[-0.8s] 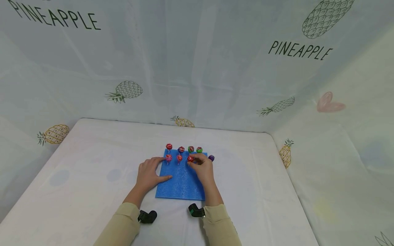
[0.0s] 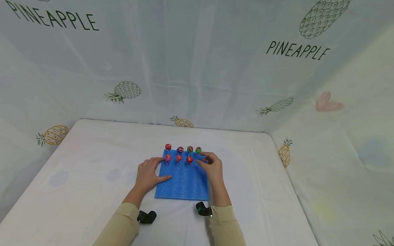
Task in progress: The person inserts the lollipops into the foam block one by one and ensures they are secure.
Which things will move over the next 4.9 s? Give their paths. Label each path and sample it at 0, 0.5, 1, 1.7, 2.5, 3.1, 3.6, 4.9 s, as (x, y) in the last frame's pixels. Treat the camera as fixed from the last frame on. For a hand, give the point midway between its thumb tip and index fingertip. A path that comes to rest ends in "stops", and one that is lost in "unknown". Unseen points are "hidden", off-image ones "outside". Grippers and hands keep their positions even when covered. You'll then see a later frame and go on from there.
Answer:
purple lollipop: (210, 158) (210, 158) (211, 158) (210, 158) (209, 154) (205, 154) (204, 155) (200, 158)
right hand: (199, 159) (208, 159) (210, 159) (211, 160) (209, 155) (204, 156) (203, 157) (198, 161)

